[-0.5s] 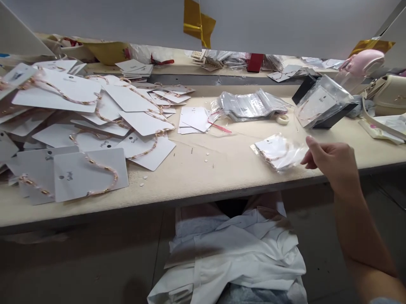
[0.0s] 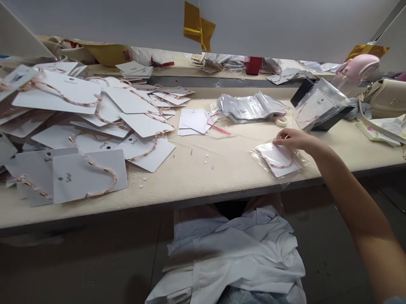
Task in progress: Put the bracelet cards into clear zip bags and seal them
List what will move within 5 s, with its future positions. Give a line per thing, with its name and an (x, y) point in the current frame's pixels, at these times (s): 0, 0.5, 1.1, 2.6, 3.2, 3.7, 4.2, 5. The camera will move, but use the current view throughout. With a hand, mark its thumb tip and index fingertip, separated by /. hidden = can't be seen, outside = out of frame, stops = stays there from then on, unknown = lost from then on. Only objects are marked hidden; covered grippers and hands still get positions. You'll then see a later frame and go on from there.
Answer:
bracelet card in clear bag: (277, 159) (256, 112) (263, 118) (305, 110) stops
white card with bracelet: (59, 91) (59, 91) (59, 91) (45, 96) (27, 87) (140, 119) (218, 141) (217, 142)
clear plastic bag: hidden hidden hidden hidden hidden hidden (293, 81) (234, 109)
right hand: (270, 142)/(278, 142) (285, 93)/(288, 101) (277, 104)/(278, 105) (227, 135)/(226, 136) (224, 135)/(226, 137) (274, 101)/(284, 98) (298, 81)/(282, 72) (248, 96)/(237, 99)

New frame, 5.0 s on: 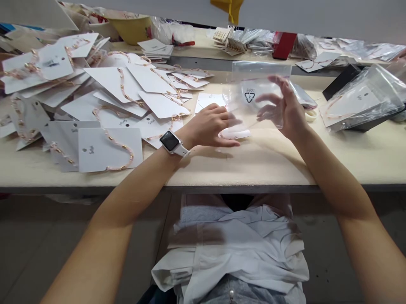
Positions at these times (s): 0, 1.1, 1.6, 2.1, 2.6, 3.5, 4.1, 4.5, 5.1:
clear plastic bag: (259, 95) (244, 116) (244, 116) (245, 117) (241, 117) (237, 107) (241, 101) (238, 99) (235, 102)
left hand: (238, 143)/(241, 124) (239, 141)/(243, 125) (237, 138)/(241, 130) (239, 139)/(243, 141) (240, 145)/(238, 148) (239, 127)/(238, 130) (223, 95)/(231, 103) (219, 98)/(207, 80) (218, 86)/(219, 82)
right hand: (279, 79)/(263, 82) (224, 153)/(211, 150) (225, 153)/(212, 151) (226, 154)/(220, 154) (238, 142)/(236, 140) unknown

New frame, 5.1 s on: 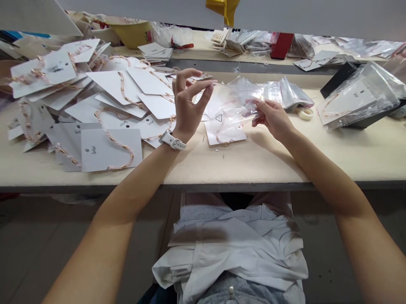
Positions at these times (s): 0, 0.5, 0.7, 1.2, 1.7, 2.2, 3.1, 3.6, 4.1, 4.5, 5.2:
white card with bracelet: (225, 132) (225, 132) (224, 131) (237, 123) (263, 64) (277, 50) (273, 151) (269, 177) (275, 157) (266, 119) (223, 86)
clear plastic bag: (232, 101) (212, 95) (204, 90) (209, 93) (222, 105) (227, 114) (222, 124) (235, 128) (236, 125) (237, 125) (230, 119)
left hand: (214, 87)/(215, 83) (196, 74)/(183, 63) (174, 62)/(178, 65) (200, 75)/(186, 69) (220, 95)/(216, 85) (229, 105)/(224, 108) (245, 165)/(245, 162) (245, 154)/(240, 160) (247, 149)/(247, 153) (240, 126)/(255, 115) (218, 91)/(224, 83)
right hand: (252, 97)/(245, 103) (239, 116)/(234, 124) (233, 147)/(225, 130) (252, 115)/(249, 121) (284, 75)/(279, 81) (283, 80)/(291, 69) (295, 159)/(290, 134) (287, 179)/(275, 172) (289, 159)/(281, 152) (276, 119)/(275, 111) (223, 84)/(213, 72)

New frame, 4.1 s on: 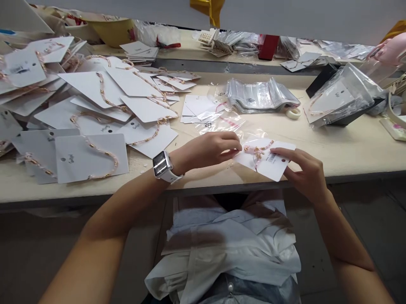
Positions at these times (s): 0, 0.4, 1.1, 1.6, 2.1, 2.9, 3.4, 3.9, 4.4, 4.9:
white card with bracelet: (265, 157) (253, 121) (210, 90) (194, 77) (210, 92) (238, 118) (209, 144) (209, 101) (248, 100) (239, 105)
clear plastic bag: (225, 127) (226, 127) (219, 121) (205, 116) (216, 113) (232, 126) (225, 116) (224, 29) (242, 38) (244, 59)
left hand: (237, 150)/(238, 155) (229, 128)/(243, 117) (206, 93)/(212, 85) (191, 86)/(192, 75) unknown
right hand: (279, 159)/(270, 153) (264, 121)/(262, 112) (209, 87)/(199, 75) (221, 116)/(212, 119) (228, 93)/(227, 98) (247, 91)/(247, 96) (267, 67)/(253, 86) (265, 61)/(254, 56) (269, 53)/(263, 59) (253, 74)/(255, 77)

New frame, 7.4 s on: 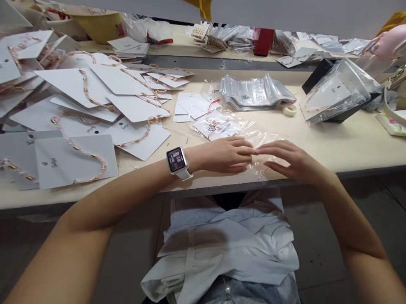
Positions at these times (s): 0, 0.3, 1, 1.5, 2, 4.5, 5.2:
clear plastic bag: (238, 139) (238, 139) (242, 141) (242, 141) (243, 141) (241, 145) (229, 142)
left hand: (247, 170)/(249, 165) (248, 180)/(259, 172) (245, 183)/(264, 177) (242, 182)/(264, 177) (243, 184)/(264, 175) (251, 182)/(259, 164) (224, 172)/(231, 168)
right hand: (263, 161)/(255, 157) (267, 178)/(262, 176) (272, 179)/(268, 182) (269, 180)/(264, 176) (265, 179)/(264, 179) unknown

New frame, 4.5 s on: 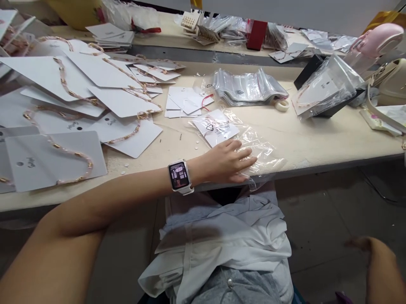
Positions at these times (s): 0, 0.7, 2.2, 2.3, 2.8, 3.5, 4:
white card with bracelet: (216, 128) (212, 130) (217, 136) (217, 136) (218, 136) stops
clear plastic bag: (236, 141) (225, 138) (218, 140) (218, 139) (219, 139) (224, 139) (223, 138)
left hand: (246, 177)/(254, 159) (221, 167)/(227, 164) (204, 127)/(195, 146) (204, 127)/(194, 146) (198, 128)/(189, 130) (218, 161)/(226, 137) (215, 146)/(219, 119)

